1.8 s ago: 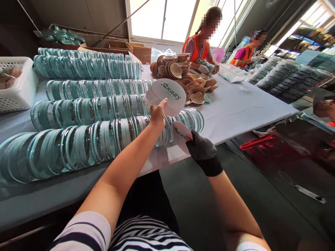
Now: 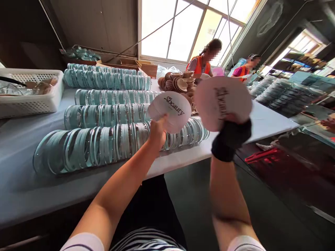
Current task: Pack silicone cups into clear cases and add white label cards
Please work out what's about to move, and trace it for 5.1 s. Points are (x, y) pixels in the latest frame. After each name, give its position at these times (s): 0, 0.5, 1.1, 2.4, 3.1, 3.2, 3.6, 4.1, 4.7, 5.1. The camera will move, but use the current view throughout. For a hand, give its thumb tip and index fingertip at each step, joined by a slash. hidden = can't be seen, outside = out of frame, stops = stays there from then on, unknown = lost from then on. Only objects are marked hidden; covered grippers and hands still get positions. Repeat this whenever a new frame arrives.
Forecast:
stack of white label cards: (170, 111) (163, 107) (164, 108) hidden (147, 108) (146, 109) (147, 110) (149, 108) (131, 101) (130, 106)
white label card: (222, 102) (187, 148) (176, 135) hidden hidden hidden hidden hidden hidden hidden
white label card: hidden hidden hidden (160, 116) (165, 137) (162, 137) hidden hidden hidden hidden
white label card: hidden hidden hidden hidden hidden hidden hidden hidden (164, 147) (147, 138)
left hand: (168, 113)/(164, 108) (162, 109)/(160, 107) (162, 110)/(159, 107) unknown
right hand: (224, 116)/(222, 117) (197, 147)/(194, 141) (182, 138)/(183, 134) (170, 119)/(170, 108) (166, 147)/(167, 140) (163, 140)/(166, 136) (161, 140)/(162, 142) (173, 113)/(173, 109) (176, 148)/(179, 136) (151, 144)/(152, 135)

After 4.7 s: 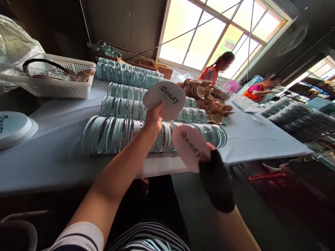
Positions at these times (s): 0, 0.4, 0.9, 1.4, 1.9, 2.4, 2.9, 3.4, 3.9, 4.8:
stack of white label cards: (164, 100) (161, 104) (162, 107) (164, 106) (154, 101) (147, 103) (147, 103) (146, 102) (146, 104) (88, 119)
white label card: (191, 147) (170, 136) hidden hidden hidden hidden hidden hidden hidden hidden
white label card: hidden hidden hidden hidden (198, 97) (163, 152) (155, 139) (153, 139) hidden hidden
left hand: (164, 103)/(160, 98) (159, 106)/(156, 101) (161, 106)/(156, 101) (163, 107)/(159, 104) (153, 103)/(149, 98) (146, 102)/(141, 97) (145, 103)/(141, 98) (144, 103)/(139, 98) (142, 104)/(140, 99) (88, 122)/(76, 113)
right hand: (205, 149)/(206, 139) (174, 142)/(174, 135) (169, 142)/(169, 144) (184, 119)/(184, 115) (193, 118)/(196, 109) (166, 157)/(168, 138) (160, 137)/(161, 137) (151, 141)/(148, 141) (151, 128)/(147, 131) (155, 139)/(161, 147)

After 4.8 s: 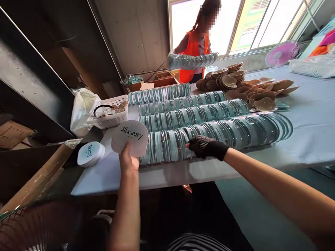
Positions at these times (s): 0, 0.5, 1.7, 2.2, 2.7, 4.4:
stack of white label cards: (130, 139) (145, 139) (160, 119) (160, 120) (160, 122) hidden
white label card: hidden (152, 137) (179, 149) hidden hidden hidden
left hand: (131, 141)/(123, 136) (149, 141)/(141, 136) (158, 120)/(154, 116) stops
right hand: (185, 146)/(193, 153) (165, 142)/(163, 123) (183, 146)/(184, 147) (182, 148)/(181, 150) (178, 141)/(178, 141) (168, 148)/(168, 147)

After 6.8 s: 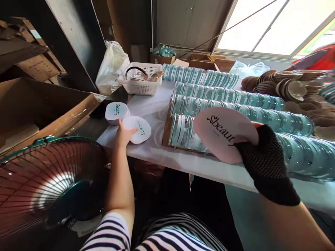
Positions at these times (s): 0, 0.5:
white label card: (225, 134) (189, 144)
left hand: (138, 124)/(122, 113) (180, 124)/(177, 116)
right hand: (238, 136)/(240, 124) (192, 142)/(195, 123)

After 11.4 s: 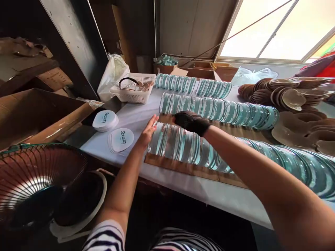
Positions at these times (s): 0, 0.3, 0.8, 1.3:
right hand: (176, 120)/(180, 124) (162, 123)/(161, 122) (162, 122)/(159, 121) (149, 157)/(146, 156)

